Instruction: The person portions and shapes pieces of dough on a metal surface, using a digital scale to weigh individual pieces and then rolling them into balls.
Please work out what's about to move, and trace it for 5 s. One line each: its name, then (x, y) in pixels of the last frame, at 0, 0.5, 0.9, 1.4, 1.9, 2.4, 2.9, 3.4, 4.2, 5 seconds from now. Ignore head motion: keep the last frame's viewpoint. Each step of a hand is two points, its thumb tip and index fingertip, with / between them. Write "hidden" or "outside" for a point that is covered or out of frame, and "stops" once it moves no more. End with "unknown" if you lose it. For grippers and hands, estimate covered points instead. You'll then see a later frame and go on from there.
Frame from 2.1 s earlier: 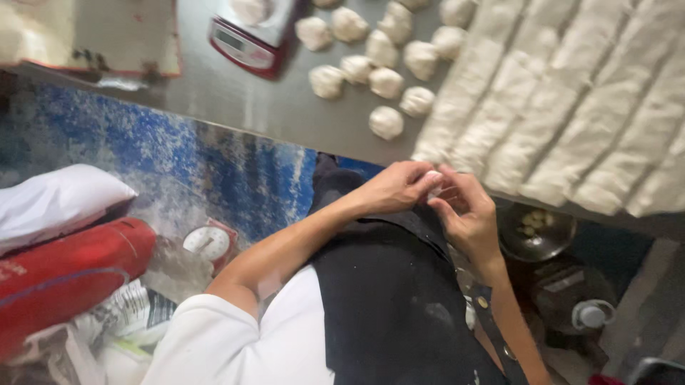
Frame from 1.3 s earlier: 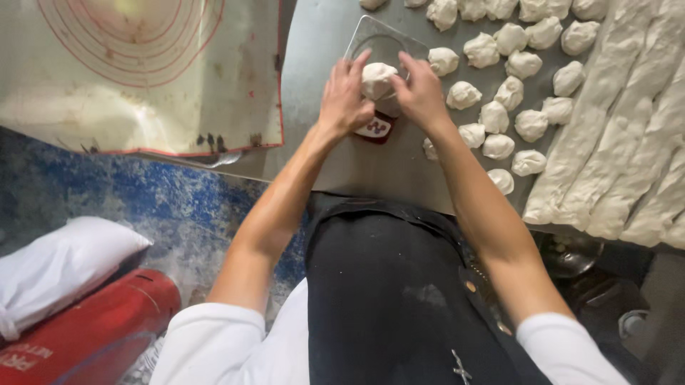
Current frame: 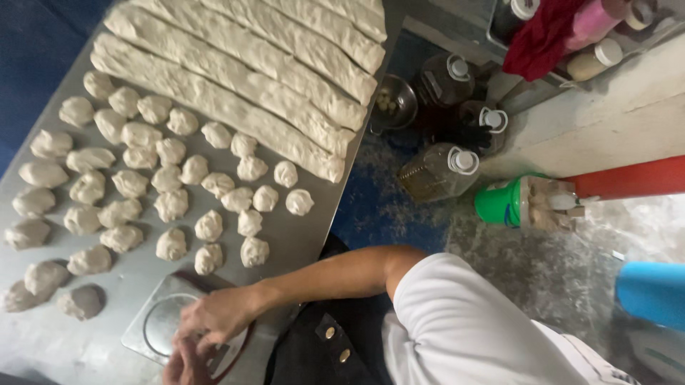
digital kitchen scale: (184, 326) (161, 330) stops
dough ball: (169, 320) (169, 316) (169, 316) (171, 335) (154, 326) (330, 250) (326, 210) (335, 180) (342, 157) (375, 93)
dough ball: (300, 201) (300, 201) (300, 201) (300, 201) (300, 201) (300, 201) (275, 211) (246, 224) (408, 138) (404, 103)
left hand: (177, 337)/(193, 331) (175, 347)/(191, 338) outside outside outside/(182, 384) (270, 297)/(257, 288) (274, 250)/(252, 244) (256, 213)/(258, 219) (402, 129)/(399, 135) (421, 69)/(413, 74)
right hand: (195, 350)/(174, 339) (189, 348)/(177, 351) (131, 353)/(110, 348) (173, 368)/(138, 360) (128, 348)/(123, 336) (319, 248)/(309, 237) (333, 194)/(332, 186) (358, 149)/(340, 159) (355, 122)/(352, 141) (517, 36)/(510, 25)

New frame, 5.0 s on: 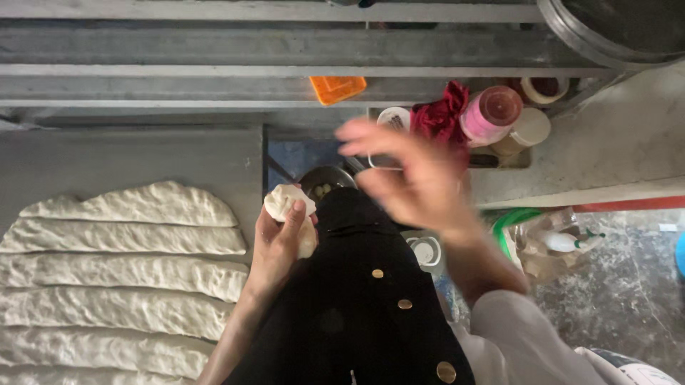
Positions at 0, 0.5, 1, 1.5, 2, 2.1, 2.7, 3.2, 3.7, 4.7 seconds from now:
dough ball: (286, 203) (293, 214) (355, 216) (268, 260) outside hidden hidden hidden hidden hidden
dough ball: (305, 240) (317, 244) (390, 236) (299, 284) (213, 249) (196, 220) (200, 205) (169, 167) (103, 128) hidden
left hand: (299, 203)/(302, 191) (305, 211)/(311, 209) (375, 218)/(364, 196) (295, 290)/(262, 267) (196, 241)/(211, 240) (188, 222)/(183, 211) (192, 200)/(188, 193) (162, 163)/(160, 156) (124, 153)/(104, 153) (231, 235)/(223, 226)

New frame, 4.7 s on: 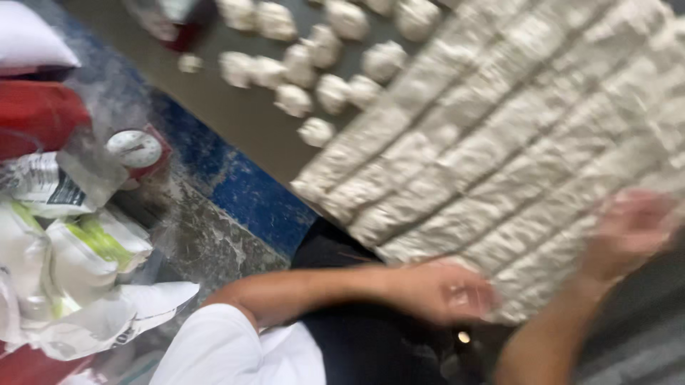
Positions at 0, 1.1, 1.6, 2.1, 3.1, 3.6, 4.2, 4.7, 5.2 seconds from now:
dough ball: (332, 93) (375, 215) (521, 296) outside outside stops
dough ball: (293, 101) (335, 145) outside (486, 325) outside outside outside stops
dough ball: (364, 92) (364, 92) (364, 92) (364, 92) (364, 92) (364, 92) (406, 118) (463, 298) outside
dough ball: (315, 132) (315, 132) (315, 132) (315, 132) (315, 132) (324, 164) (306, 162) (424, 236) (528, 333)
left hand: (468, 309)/(484, 293) (334, 111)/(344, 130) outside (514, 324)/(489, 328) (588, 320)/(601, 300) (337, 165)/(324, 149) (298, 143)/(310, 145) (456, 219)/(446, 230) (556, 344)/(535, 345)
right hand: (630, 198)/(639, 193) (393, 202)/(380, 195) (544, 287)/(537, 284) outside outside (533, 183)/(533, 171) (415, 120)/(413, 115) (489, 303)/(477, 282) outside

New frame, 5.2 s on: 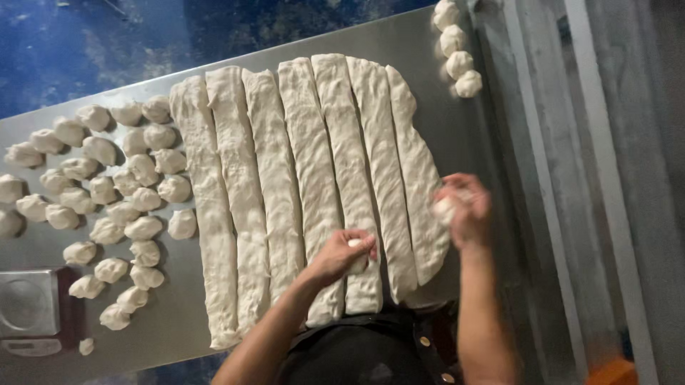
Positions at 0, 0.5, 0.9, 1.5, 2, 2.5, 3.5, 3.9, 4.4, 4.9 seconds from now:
dough ball: (448, 207) (478, 117) (476, 125) (462, 113) stops
dough ball: (356, 251) (377, 224) (389, 217) (464, 136) (470, 132) stops
long dough strip: (420, 176) (420, 176) (420, 176) (420, 176) (411, 160) (404, 210) (322, 289) (264, 332) outside outside
left hand: (372, 237)/(373, 251) (382, 191)/(388, 213) (390, 193)/(397, 207) (382, 168)/(386, 164) (402, 93)/(397, 82) (363, 251)/(366, 239) (317, 297)/(312, 272) (270, 303)/(281, 301) outside unknown
right hand: (447, 190)/(448, 183) (466, 111)/(502, 96) (462, 122)/(488, 100) (455, 141)/(484, 115) (407, 192)/(430, 191) (429, 161)/(430, 147) (416, 290)/(438, 269) (394, 311)/(400, 296) (237, 361)/(232, 345) outside

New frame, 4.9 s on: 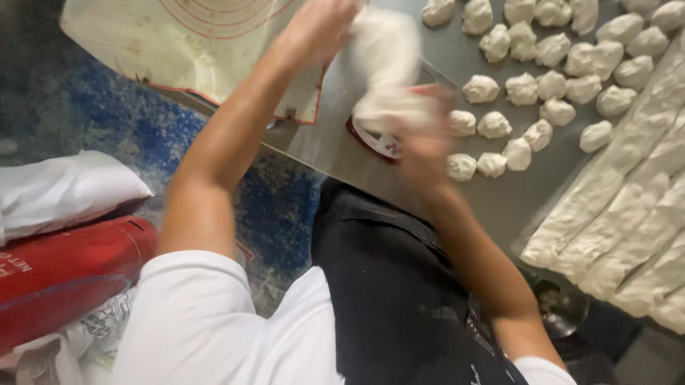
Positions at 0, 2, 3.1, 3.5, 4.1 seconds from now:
dough ball: (461, 167) (617, 253) outside outside outside
dough ball: (461, 123) outside outside outside outside
right hand: (391, 143)/(404, 120) (640, 235)/(616, 240) outside outside outside

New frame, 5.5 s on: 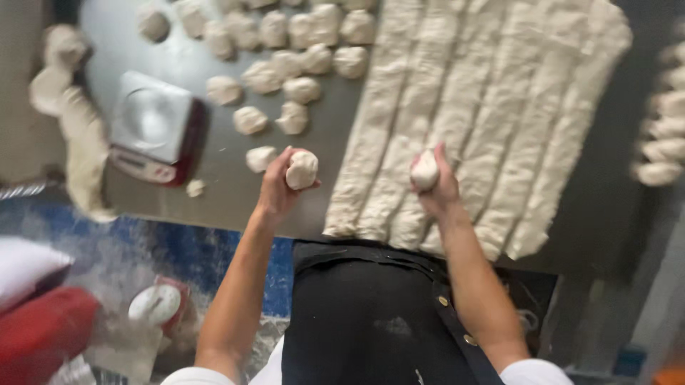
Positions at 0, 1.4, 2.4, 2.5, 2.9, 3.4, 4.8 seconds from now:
dough ball: (425, 171) (634, 195) stops
dough ball: (302, 169) (587, 226) (624, 219) stops
dough ball: (293, 118) (293, 118) (293, 118) (293, 118) (247, 121) (302, 123) (581, 219)
dough ball: (249, 120) (249, 120) (249, 120) (249, 120) (202, 124) (201, 123) (513, 258)
left hand: (295, 151)/(308, 153) (599, 215)/(582, 201) (329, 161)/(326, 152) (277, 150)/(267, 133) (212, 138)/(199, 113) (182, 98)/(203, 104) (550, 229)/(523, 258)
right hand: (439, 145)/(419, 154) (592, 219)/(580, 208) (371, 148)/(369, 129) (296, 142)/(291, 116) (235, 138)/(228, 111) (314, 107)/(304, 102) (583, 221)/(610, 222)

